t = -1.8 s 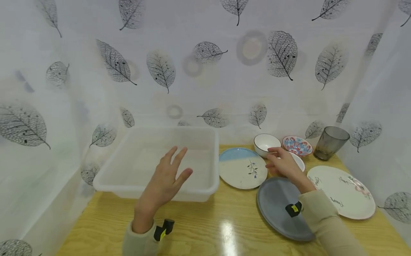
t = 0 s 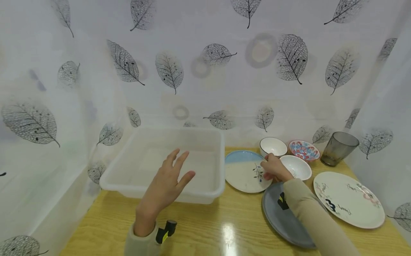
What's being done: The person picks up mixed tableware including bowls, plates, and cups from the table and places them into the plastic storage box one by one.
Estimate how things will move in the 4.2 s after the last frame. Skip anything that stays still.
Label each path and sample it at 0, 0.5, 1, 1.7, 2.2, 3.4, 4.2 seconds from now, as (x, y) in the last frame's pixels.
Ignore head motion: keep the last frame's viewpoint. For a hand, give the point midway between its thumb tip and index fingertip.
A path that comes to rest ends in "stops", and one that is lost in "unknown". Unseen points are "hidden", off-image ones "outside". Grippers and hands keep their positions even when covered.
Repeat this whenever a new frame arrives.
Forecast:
blue and cream plate with leaf sprig: (248, 171) (248, 171) (248, 171) (247, 172) (247, 171) (247, 169) (257, 179)
right hand: (265, 162) (264, 165) (268, 164) (266, 164) (267, 164) (270, 159) (280, 173)

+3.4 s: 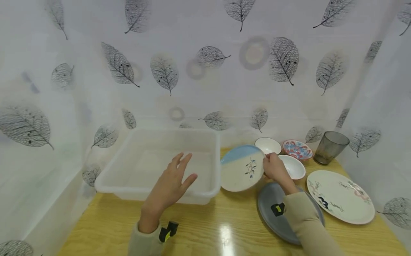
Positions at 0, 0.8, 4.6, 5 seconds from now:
blue and cream plate with leaf sprig: (241, 169) (252, 178) (249, 172) (244, 172)
left hand: (193, 166) (193, 166) (215, 162) (210, 160)
right hand: (264, 159) (274, 172) (279, 169) (275, 169)

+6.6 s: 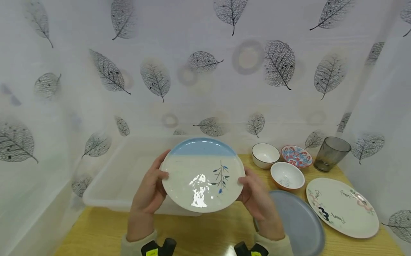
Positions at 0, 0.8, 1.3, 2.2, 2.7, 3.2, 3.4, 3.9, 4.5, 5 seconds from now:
blue and cream plate with leaf sprig: (203, 175) (181, 165) (167, 160) (152, 158) (148, 159) (145, 162) (144, 163) (143, 165) (147, 168) (148, 169)
left hand: (169, 161) (147, 158) (135, 156) (122, 156) (120, 151) unknown
right hand: (235, 172) (223, 171) (209, 181) stops

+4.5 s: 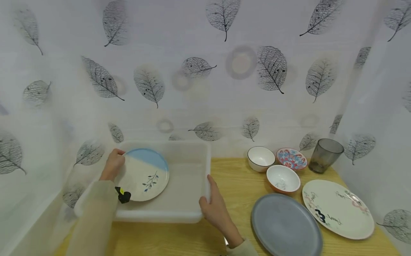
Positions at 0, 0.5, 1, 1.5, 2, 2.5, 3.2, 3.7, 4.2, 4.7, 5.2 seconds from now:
blue and cream plate with leaf sprig: (141, 174) (143, 175) (146, 177) (147, 180) (149, 182) stops
left hand: (121, 157) (123, 158) (126, 164) (126, 168) (128, 169) (132, 170) (136, 171) (135, 168) (140, 158) (139, 145) (142, 138)

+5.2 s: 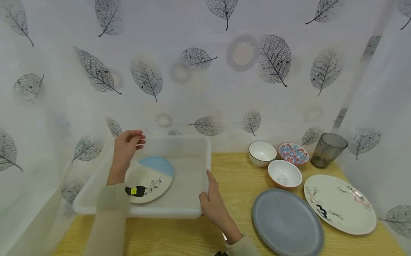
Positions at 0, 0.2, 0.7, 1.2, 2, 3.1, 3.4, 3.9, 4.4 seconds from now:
left hand: (140, 134) (146, 133) (165, 151) (170, 165) (174, 168) stops
right hand: (205, 181) (205, 181) (205, 181) (205, 181) (205, 181) (215, 181) (225, 184) (257, 190) (292, 207)

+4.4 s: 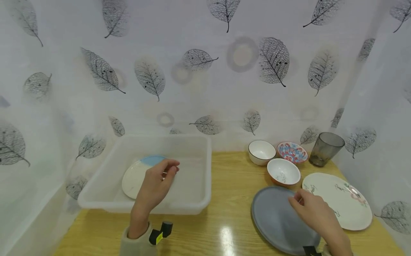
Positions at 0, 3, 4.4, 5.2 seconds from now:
large gray plate: (286, 220) hidden (281, 214) (279, 213)
left hand: (177, 167) (177, 167) (181, 168) (187, 170)

